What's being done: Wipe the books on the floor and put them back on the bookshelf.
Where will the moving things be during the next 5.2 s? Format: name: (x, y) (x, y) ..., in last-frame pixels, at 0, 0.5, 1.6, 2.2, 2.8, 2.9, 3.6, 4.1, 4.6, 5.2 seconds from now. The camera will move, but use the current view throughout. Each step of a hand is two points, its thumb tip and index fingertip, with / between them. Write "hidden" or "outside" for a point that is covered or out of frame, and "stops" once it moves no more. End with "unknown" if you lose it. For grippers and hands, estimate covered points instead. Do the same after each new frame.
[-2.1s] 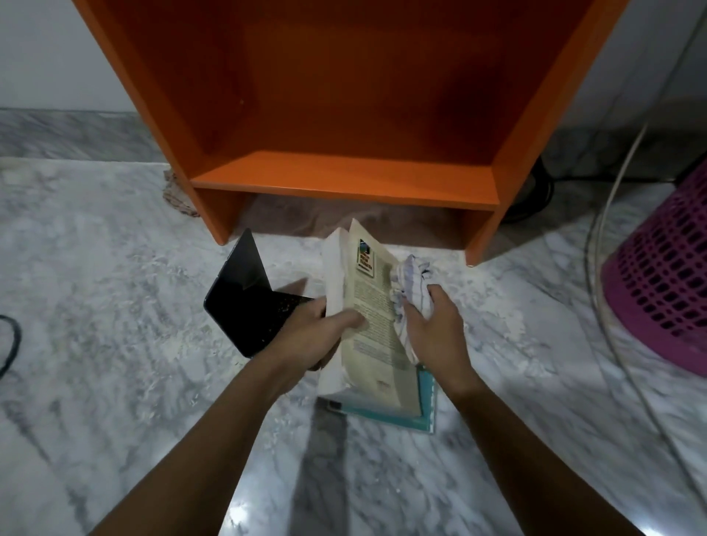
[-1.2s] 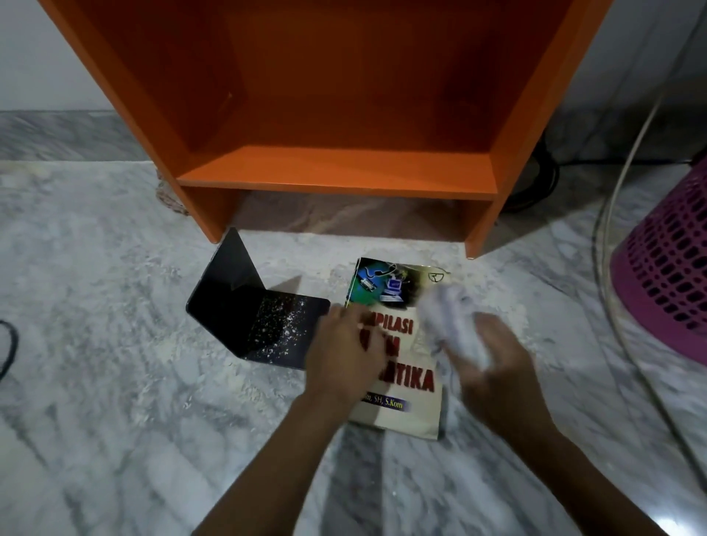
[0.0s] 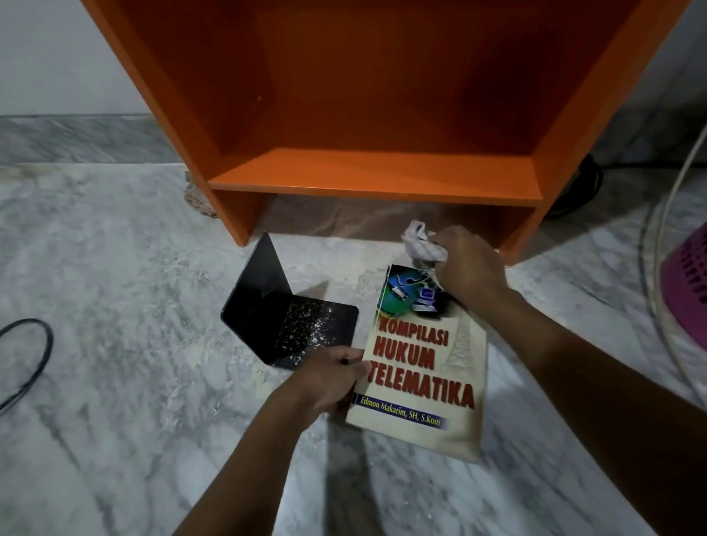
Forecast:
cream book with red title: (422, 360) (418, 364) (392, 358) hidden outside outside hidden hidden hidden hidden
teal book: (457, 450) (457, 450) (457, 450) (457, 450) (457, 450) (457, 450) (457, 450) (457, 450) (417, 368) (415, 368)
white checked cloth: (423, 248) (436, 293) (454, 278) hidden hidden hidden hidden (420, 328) (434, 329) (408, 259)
left hand: (367, 364)/(373, 361) (349, 365)/(367, 370) (379, 316)/(372, 319) unknown
right hand: (438, 263)/(430, 236) (448, 316)/(439, 288) (458, 299)/(462, 272) unknown

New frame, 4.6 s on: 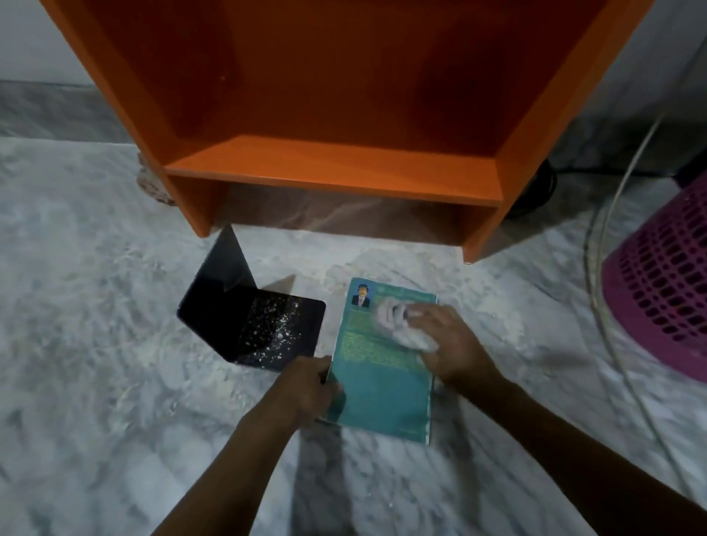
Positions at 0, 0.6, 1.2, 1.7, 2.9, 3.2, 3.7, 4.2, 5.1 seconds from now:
teal book: (383, 362) (382, 364) (382, 362) (360, 336) (369, 355) (375, 356) (372, 358) (378, 358) (391, 200)
white checked cloth: (401, 324) (376, 254) (449, 269) (439, 309) (423, 293) (340, 340) (402, 259) (457, 291) (479, 185)
left hand: (337, 389)/(346, 384) (331, 376)/(345, 380) (341, 346)/(340, 388) (353, 322)/(338, 336) (316, 354)/(316, 349) (298, 363)/(322, 363) (327, 363)/(329, 372) (334, 359)/(327, 368) (376, 185)/(390, 157)
right hand: (412, 346)/(401, 319) (386, 277)/(381, 253) (448, 293)/(451, 269) (437, 323)/(438, 318) (432, 318)/(430, 293) (360, 364)/(345, 328) (415, 278)/(414, 251) (464, 316)/(471, 292) (487, 231)/(477, 186)

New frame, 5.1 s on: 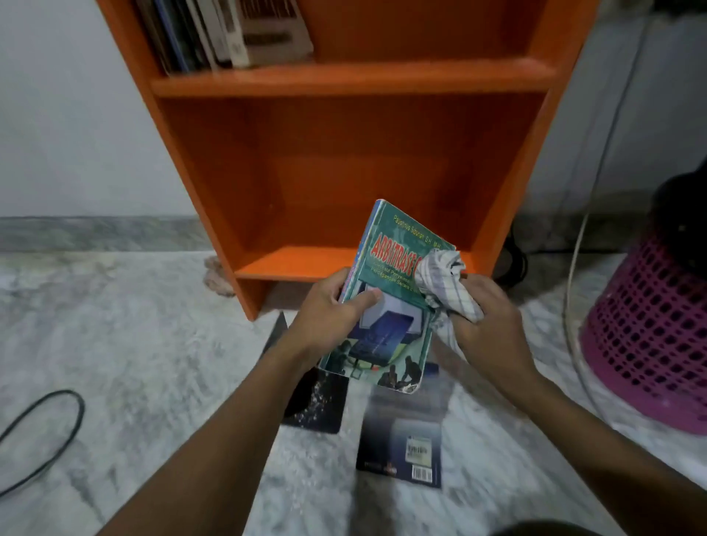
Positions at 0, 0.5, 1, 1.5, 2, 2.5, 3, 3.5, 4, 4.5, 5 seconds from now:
teal book: (387, 301) outside outside outside outside outside hidden hidden hidden hidden hidden
white checked cloth: (444, 283) outside outside outside outside (408, 258) (398, 422) (416, 346) (386, 340) (380, 409) (372, 420)
left hand: (379, 289)/(386, 273) outside (265, 5)/outside (304, 22)/outside (308, 1)/outside (350, 249)/(350, 250) (359, 454)/(370, 465) (365, 451)/(360, 453) (366, 450)/(362, 453) (355, 447)/(362, 450) (356, 454)/(354, 455)
right hand: (452, 311)/(443, 284) outside outside outside outside (402, 262)/(397, 227) (413, 442)/(403, 410) (428, 367)/(418, 341) (399, 358)/(389, 333) (397, 430)/(379, 400) (393, 449)/(371, 414)

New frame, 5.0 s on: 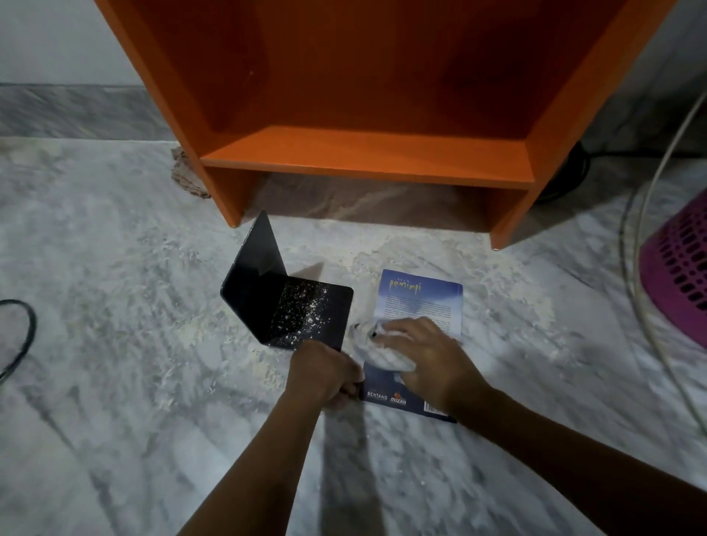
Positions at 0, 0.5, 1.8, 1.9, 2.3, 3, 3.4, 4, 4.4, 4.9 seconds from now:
blue paperback novel: (415, 340) (415, 340) (416, 340) (421, 329) (350, 316) (379, 340) (378, 332) (386, 309) (389, 320) (394, 317)
white checked cloth: (379, 347) (465, 231) (500, 295) (503, 296) (425, 299) (472, 263) (418, 258) (444, 212) (445, 264) (453, 257)
left hand: (359, 383)/(356, 385) (360, 376)/(362, 374) (483, 365)/(413, 294) (467, 346)/(416, 294) (353, 299)/(358, 277) (369, 328)/(379, 301) (378, 312)/(391, 293) (372, 299)/(382, 274) stops
right hand: (402, 379)/(378, 340) (474, 248)/(465, 231) (505, 298)/(499, 283) (505, 297)/(503, 283) (424, 304)/(424, 278) (470, 265)/(472, 252) (425, 273)/(422, 250) (453, 215)/(451, 192) (446, 271)/(452, 246) (459, 276)/(458, 254)

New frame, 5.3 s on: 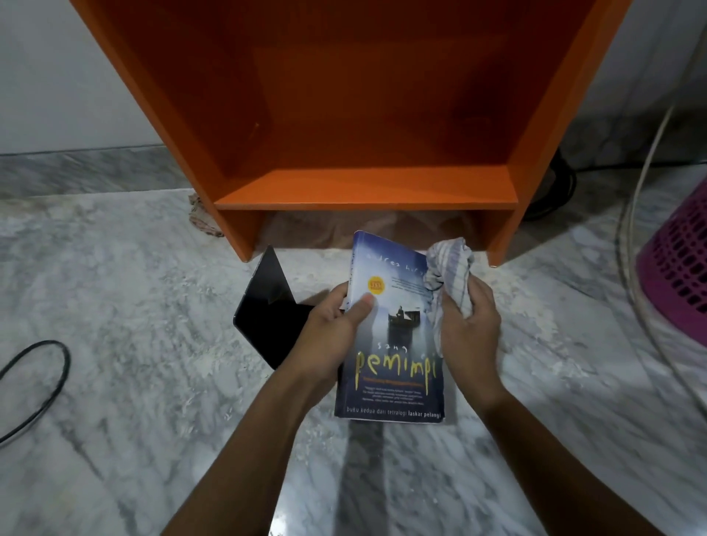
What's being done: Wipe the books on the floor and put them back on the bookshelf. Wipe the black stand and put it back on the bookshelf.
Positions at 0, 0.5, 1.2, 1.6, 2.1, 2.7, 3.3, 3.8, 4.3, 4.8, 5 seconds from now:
blue paperback novel: (392, 329) (362, 307) (346, 283) (338, 293) (338, 285) (290, 3) outside outside outside stops
white checked cloth: (447, 279) (326, 411) (308, 384) (432, 307) (410, 325) outside outside outside outside (311, 69) (339, 142)
black L-shaped book stand: (271, 315) (271, 315) (271, 315) (271, 315) (271, 315) (271, 315) (271, 315) (271, 315) (271, 315) (271, 315) (277, 330)
left hand: (371, 296)/(376, 287) (350, 257)/(355, 266) (314, 239)/(320, 249) (306, 246)/(312, 249) (307, 236)/(311, 248) outside outside outside outside (276, 216)/(255, 201) (275, 273)/(260, 282)
right hand: (445, 290)/(451, 266) (346, 401)/(324, 399) (321, 393)/(307, 382) (432, 312)/(438, 290) (414, 316)/(415, 298) outside outside outside outside (318, 71)/(304, 14) (345, 138)/(342, 96)

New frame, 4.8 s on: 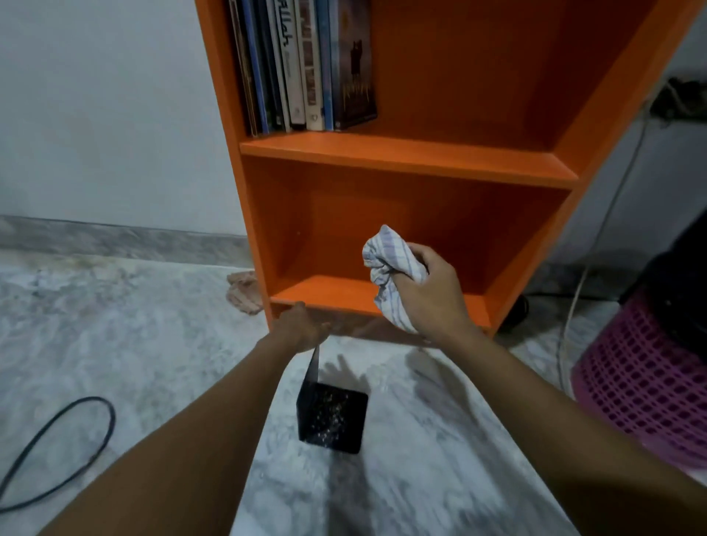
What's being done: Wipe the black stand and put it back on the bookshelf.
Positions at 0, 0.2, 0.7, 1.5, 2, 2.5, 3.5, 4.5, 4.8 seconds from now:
white checked cloth: (392, 272) (397, 304) (406, 334) (329, 373) (305, 440) (379, 431) (391, 371) (354, 348) (364, 394)
black L-shaped book stand: (328, 411) (329, 412) (342, 378) (334, 353) (321, 359) (315, 341) (354, 326) (324, 325) (321, 321)
left hand: (332, 326)/(314, 309) (319, 363)/(303, 367) (322, 333)/(316, 327) (312, 310)/(306, 330) (293, 306)/(294, 315) (269, 308)/(272, 306) (305, 353)/(309, 346) (288, 306)/(293, 299) (285, 307)/(288, 301)
right hand: (396, 274)/(393, 246) (402, 303)/(401, 278) (410, 337)/(406, 311) (358, 395)/(340, 373) (331, 441)/(302, 426) (385, 426)/(375, 432) (394, 335)/(389, 340) (369, 372)/(354, 350) (368, 381)/(357, 380)

